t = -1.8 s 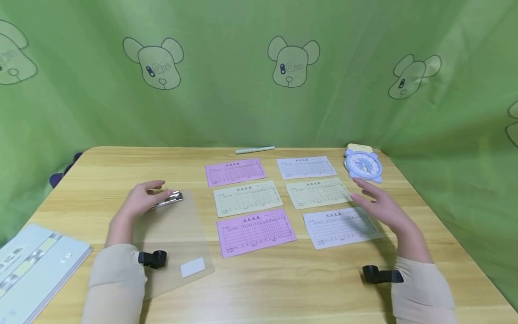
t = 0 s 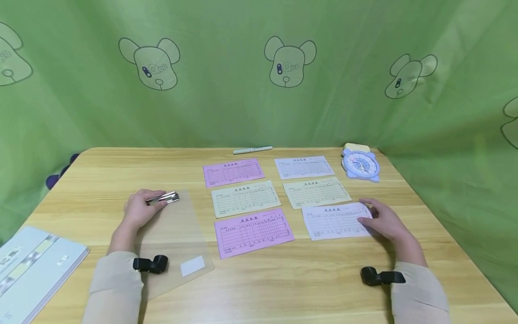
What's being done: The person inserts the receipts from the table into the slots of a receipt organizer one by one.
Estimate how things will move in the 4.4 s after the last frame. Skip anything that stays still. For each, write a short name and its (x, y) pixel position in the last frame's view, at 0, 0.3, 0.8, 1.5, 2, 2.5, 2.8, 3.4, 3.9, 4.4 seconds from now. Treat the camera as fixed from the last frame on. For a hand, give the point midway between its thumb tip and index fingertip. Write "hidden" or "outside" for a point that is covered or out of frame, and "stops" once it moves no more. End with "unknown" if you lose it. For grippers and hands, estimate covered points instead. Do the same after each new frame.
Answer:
white paper receipt: (338, 221) (341, 220) (341, 220) (300, 201) (249, 195) (213, 201) (200, 212) (180, 220) (169, 224) (168, 224)
right hand: (370, 209) (375, 205) (378, 211) (339, 194) (291, 187) (256, 189) (242, 198) (224, 206) (210, 211) (208, 212)

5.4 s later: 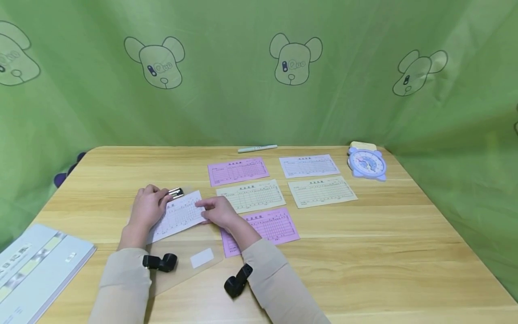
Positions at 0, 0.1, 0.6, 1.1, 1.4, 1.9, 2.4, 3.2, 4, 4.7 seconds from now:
white paper receipt: (172, 218) (171, 216) (167, 213) (162, 211) stops
right hand: (212, 210) (212, 209) (210, 206) (206, 204) (206, 202) (205, 200) (208, 202) (240, 199) (297, 207) (294, 218)

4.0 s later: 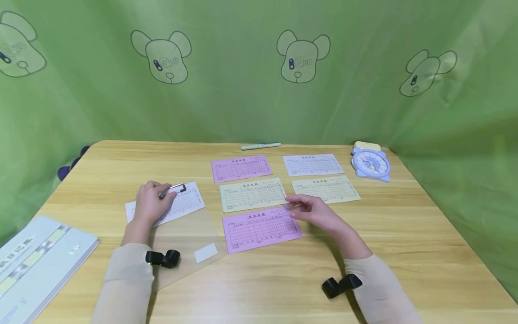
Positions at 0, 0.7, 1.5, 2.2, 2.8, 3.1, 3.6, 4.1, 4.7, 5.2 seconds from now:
pink paper receipt: (261, 229) (262, 229) (262, 236) (266, 234) (268, 235) (265, 224) (236, 212) (209, 212) (185, 217) (172, 216)
right hand: (300, 206) (297, 217) (299, 214) (302, 213) (305, 214) (304, 207) (277, 200) (251, 198) (228, 202) (215, 204)

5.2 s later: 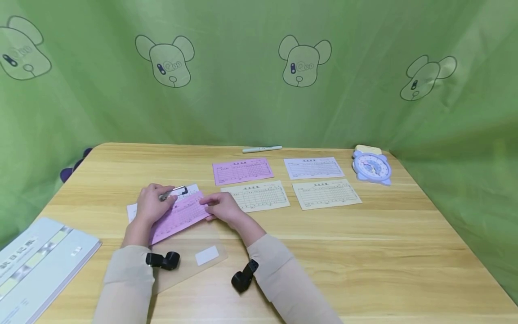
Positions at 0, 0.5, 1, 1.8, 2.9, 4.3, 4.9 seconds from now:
pink paper receipt: (174, 219) (170, 218) (169, 217) (165, 207) stops
right hand: (217, 206) (215, 207) (214, 207) (212, 199) (217, 201) (332, 178) (362, 180)

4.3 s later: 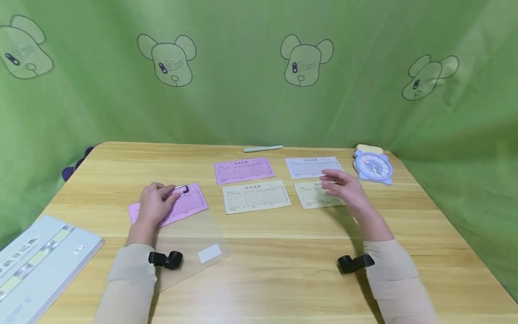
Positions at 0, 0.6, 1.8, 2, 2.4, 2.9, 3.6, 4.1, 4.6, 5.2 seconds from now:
pale yellow paper receipt: (327, 193) (327, 193) (327, 191) (329, 191) (333, 192) (331, 186) (285, 173) (247, 183) (227, 200) (207, 207)
right hand: (334, 177) (363, 179) (358, 188) (360, 187) (365, 190) (366, 186) (324, 170) (288, 176) (266, 187) (249, 193)

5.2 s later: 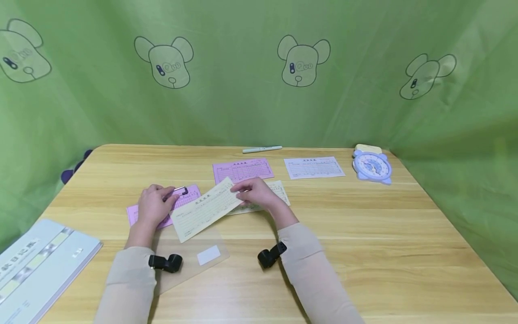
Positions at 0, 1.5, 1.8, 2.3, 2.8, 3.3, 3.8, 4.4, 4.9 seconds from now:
pale yellow paper receipt: (206, 209) (171, 213) (171, 212) (169, 212) (166, 208) stops
right hand: (248, 194) (216, 203) (216, 202) (215, 201) (212, 198) (210, 198) (214, 199) (244, 186) (287, 180)

